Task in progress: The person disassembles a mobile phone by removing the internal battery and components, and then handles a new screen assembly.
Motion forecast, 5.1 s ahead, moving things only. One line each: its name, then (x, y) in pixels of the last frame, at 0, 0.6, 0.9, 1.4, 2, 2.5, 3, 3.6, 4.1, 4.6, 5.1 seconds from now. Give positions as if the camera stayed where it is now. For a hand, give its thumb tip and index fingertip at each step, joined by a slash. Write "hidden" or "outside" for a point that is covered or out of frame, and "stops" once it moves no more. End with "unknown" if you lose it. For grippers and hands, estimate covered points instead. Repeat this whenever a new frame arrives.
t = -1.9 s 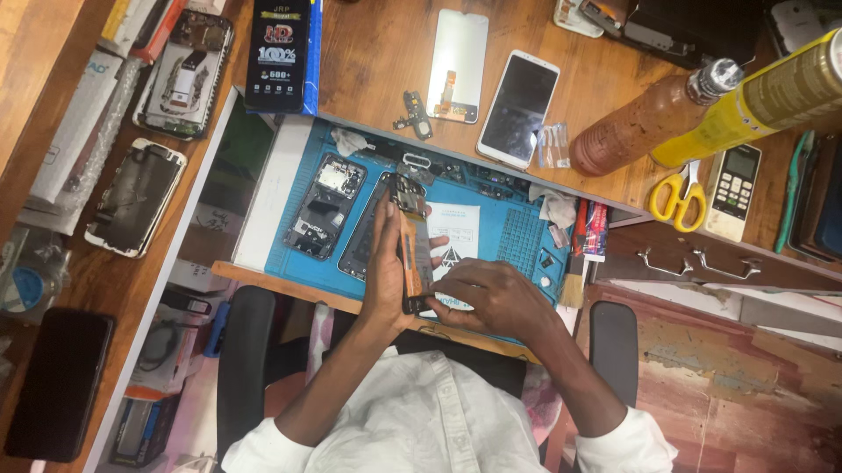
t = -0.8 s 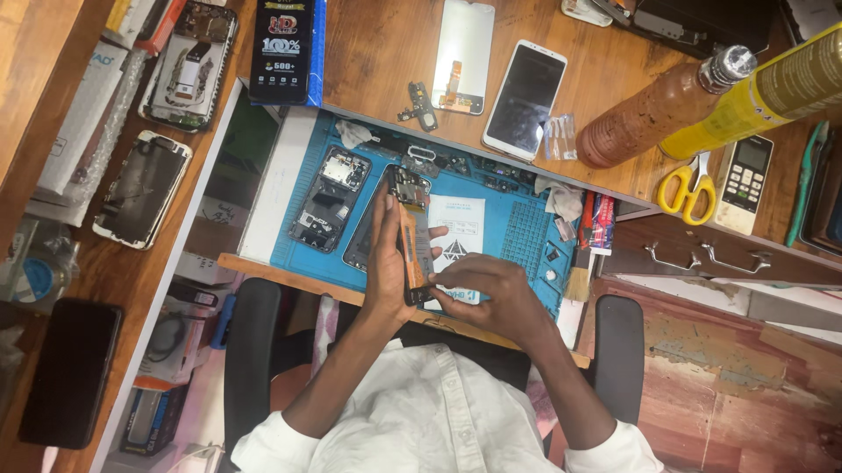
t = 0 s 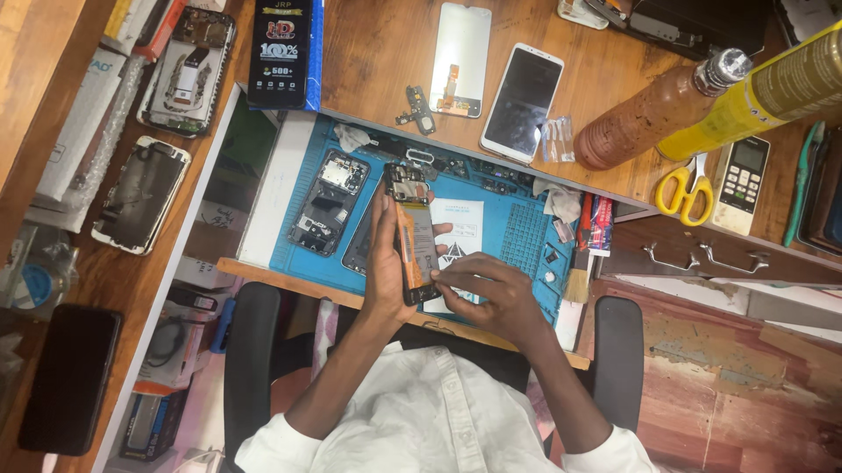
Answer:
black phone mid-frame: (413, 235) (414, 236) (413, 235) (414, 235) (407, 229) (412, 227) (421, 230) (382, 217) (418, 231) (428, 228) (399, 206)
phone battery: (418, 244) (419, 246) (417, 245) (418, 246) (414, 238) (418, 237) (431, 242) (500, 228) (508, 258) (494, 234) (494, 234)
phone motherboard: (409, 184) (411, 186) (409, 185) (410, 185) (404, 179) (410, 177) (417, 185) (371, 163) (410, 171) (415, 170) (378, 152)
left hand: (382, 203)/(401, 178) (383, 203)/(409, 181) (384, 203)/(395, 177) (384, 202)/(403, 176) (381, 205)/(390, 164) (391, 208)/(396, 161) (399, 210)/(404, 165) (339, 191)/(358, 151) (363, 201)/(397, 151) (410, 210)/(379, 150) (359, 177)/(350, 132)
right hand: (441, 292)/(436, 275) (441, 297)/(436, 280) (438, 296)/(433, 277) (439, 287)/(436, 272) (416, 288)/(421, 281) (426, 284)/(430, 284) (435, 288)/(438, 289) (522, 260)/(523, 244) (505, 291)/(512, 283) (443, 294)/(468, 225) (443, 274)/(454, 239)

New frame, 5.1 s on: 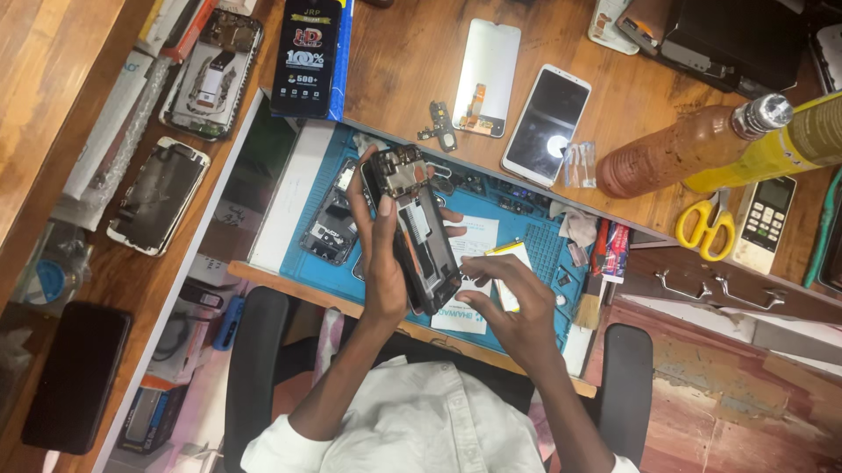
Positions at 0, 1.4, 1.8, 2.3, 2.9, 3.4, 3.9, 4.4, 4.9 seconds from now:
black phone mid-frame: (418, 230) (465, 209) (521, 191) (532, 264) (497, 258) (518, 259) (530, 263) (528, 256) (528, 256)
new screen assembly with flex cable: hidden (401, 246) (404, 257) (375, 266) (378, 294) (404, 296) (437, 293) (474, 268) (472, 268)
phone motherboard: (401, 175) hidden hidden hidden (492, 224) (511, 223) (529, 230) stops
left hand: (382, 201)/(374, 153) (386, 211)/(399, 162) (378, 207)/(401, 168) (392, 228)/(384, 173) (415, 261)/(400, 193) (430, 271)/(418, 202) (453, 272)/(448, 206) (479, 239)/(476, 210) (438, 276)/(435, 246)
right hand: (457, 297)/(469, 263) (448, 286)/(487, 220) (488, 275)/(532, 209) (520, 317)/(566, 262) (482, 305)/(530, 263) (496, 305)/(552, 268) (505, 299)/(560, 274) (515, 274)/(493, 264) (488, 290)/(491, 273)

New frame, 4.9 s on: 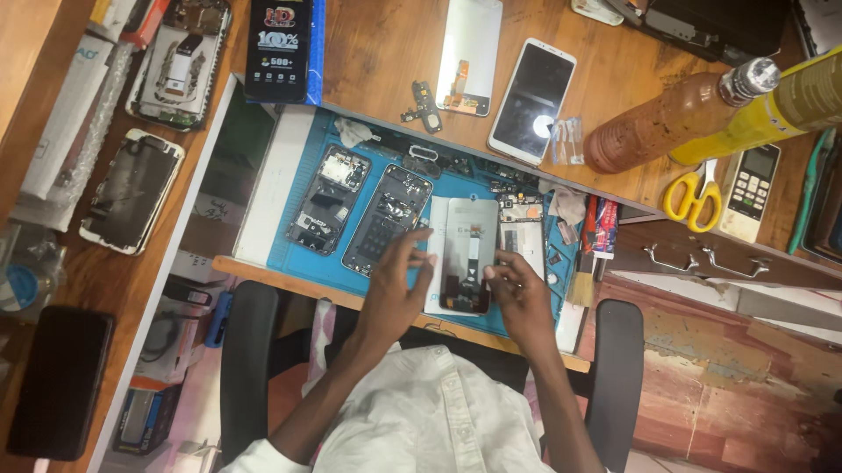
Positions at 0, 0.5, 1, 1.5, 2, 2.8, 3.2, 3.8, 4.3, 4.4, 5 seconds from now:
black phone mid-frame: (522, 236) (526, 241) (514, 238) (484, 287) (498, 299) (498, 314) (492, 314) (485, 313) (484, 304) (484, 302) (494, 326)
new screen assembly with flex cable: (468, 255) (435, 304) stops
left hand: (433, 262)/(429, 231) (454, 271)/(450, 244) (454, 255)/(448, 216) (455, 266)/(449, 183) (435, 262)/(477, 202) (455, 235)/(472, 221) (462, 238)/(472, 227) (460, 240)/(461, 230) (464, 235)/(464, 223) (458, 240)/(465, 220) (460, 273)/(479, 252)
right hand: (485, 273)/(487, 256) (498, 275)/(555, 228) (517, 274)/(527, 237) (547, 298)/(474, 277) (569, 316)/(487, 290) (569, 334)/(480, 302) (560, 328)/(478, 301) (551, 325)/(478, 295) (547, 322)/(478, 290) (543, 320)/(472, 291) (559, 327)/(482, 312)

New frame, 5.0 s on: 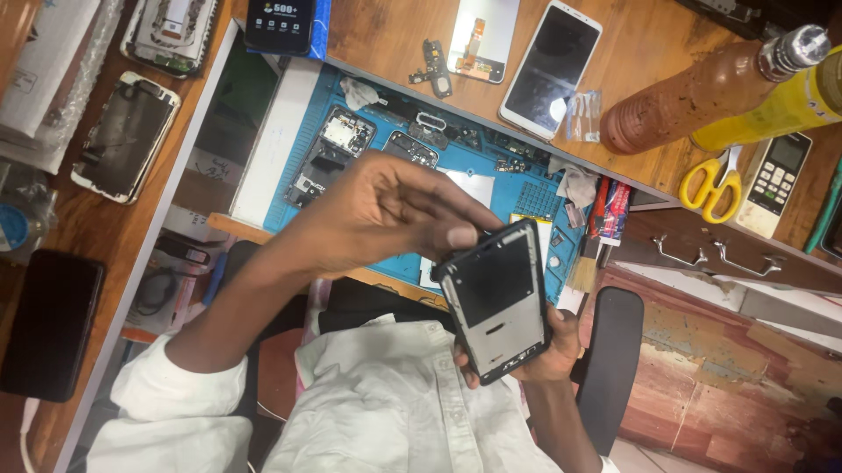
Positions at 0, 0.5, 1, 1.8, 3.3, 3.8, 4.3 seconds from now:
black phone mid-frame: (496, 302) (501, 325) (492, 323) (525, 332) (486, 361) (487, 363) (477, 359)
phone motherboard: hidden hidden hidden (477, 284) (449, 389) (450, 393) (477, 358)
left hand: (466, 241)/(487, 221) (467, 293)/(499, 271) (452, 285)/(479, 266) (448, 288)/(464, 256) (396, 352)/(422, 361) (395, 354)/(432, 369) (432, 338)/(465, 323)
right hand: (563, 310)/(485, 289) (565, 324)/(481, 285) (558, 321)/(483, 283) (575, 340)/(491, 314) (544, 391)/(507, 334) (542, 374)/(501, 318) (547, 358)/(496, 310)

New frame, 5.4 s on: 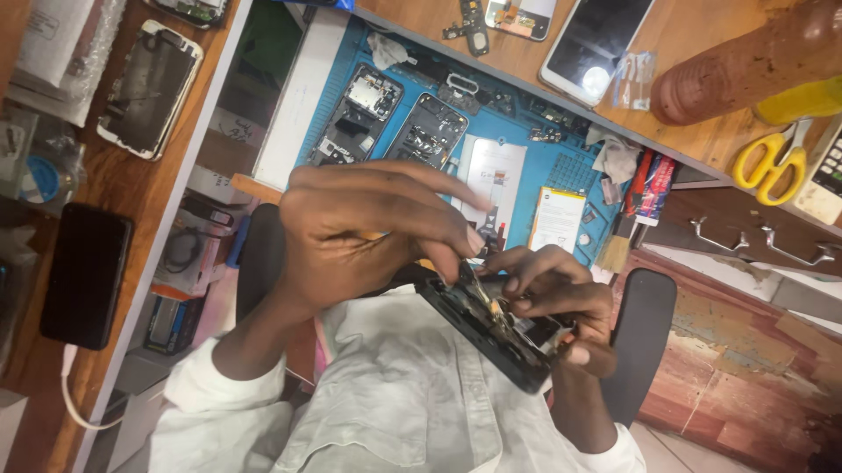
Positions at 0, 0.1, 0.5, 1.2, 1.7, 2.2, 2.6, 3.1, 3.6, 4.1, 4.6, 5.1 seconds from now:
black phone mid-frame: (507, 328) (507, 334) (503, 348) (504, 351) (503, 361) (516, 366) (521, 355) (564, 267) (517, 206) (489, 218) (485, 259) (489, 261)
phone motherboard: (493, 313) (490, 313) (493, 355) (499, 361) (490, 390) (520, 378) (541, 366) (568, 281) (588, 218) (567, 215) (540, 229) (540, 231)
left hand: (463, 256)/(464, 235) (465, 274)/(460, 244) (466, 303)/(470, 281) (462, 331)/(468, 298) (439, 359)/(455, 341) (454, 352)/(462, 337) (472, 342)/(461, 332) (509, 288)/(527, 243) (536, 278)/(566, 240) (543, 287)/(556, 228) (502, 214)/(511, 193) (501, 216)/(506, 195)
right hand: (575, 352)/(521, 309) (580, 357)/(523, 314) (570, 371)/(525, 324) (570, 373)/(525, 325) (564, 373)/(517, 332) (578, 359)/(526, 325) (575, 339)/(516, 307) (593, 292)/(549, 241) (579, 338)/(586, 228) (572, 262)/(553, 232) (565, 255)/(542, 235) (553, 251)/(539, 230)

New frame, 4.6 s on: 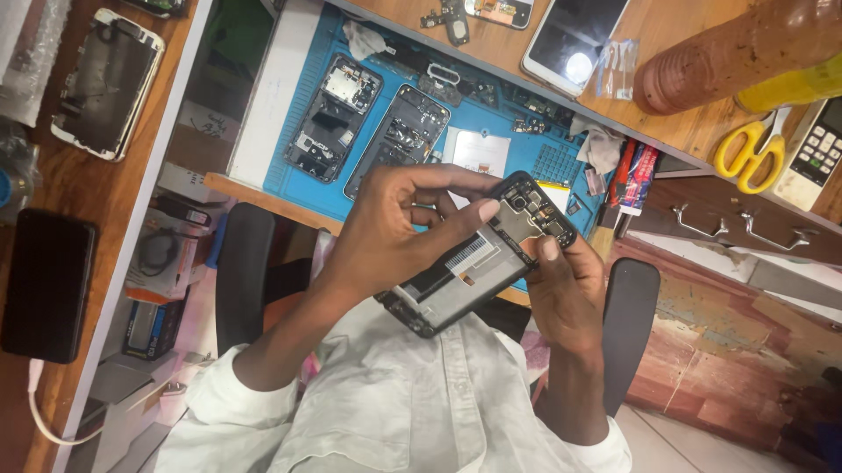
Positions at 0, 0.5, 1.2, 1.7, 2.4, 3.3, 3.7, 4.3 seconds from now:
black phone mid-frame: (474, 256) (477, 258) (481, 262) (474, 257) (470, 252) (487, 265) (493, 250) (499, 250)
phone motherboard: (529, 223) (529, 226) (524, 218) (506, 212) (489, 216) (509, 215) (528, 199) (535, 193)
left hand: (489, 211)/(498, 188) (488, 214)/(493, 190) (491, 229)/(487, 186) (485, 210)/(488, 176) (496, 203)/(493, 179) (458, 277)/(452, 217) (481, 310)/(485, 255) (510, 312)/(500, 229)
right hand: (555, 248)/(532, 227) (543, 245)/(528, 223) (543, 231)/(523, 217) (539, 227)/(510, 209) (519, 229)/(494, 209) (537, 234)/(528, 207) (571, 226)/(545, 182) (578, 217)/(552, 177)

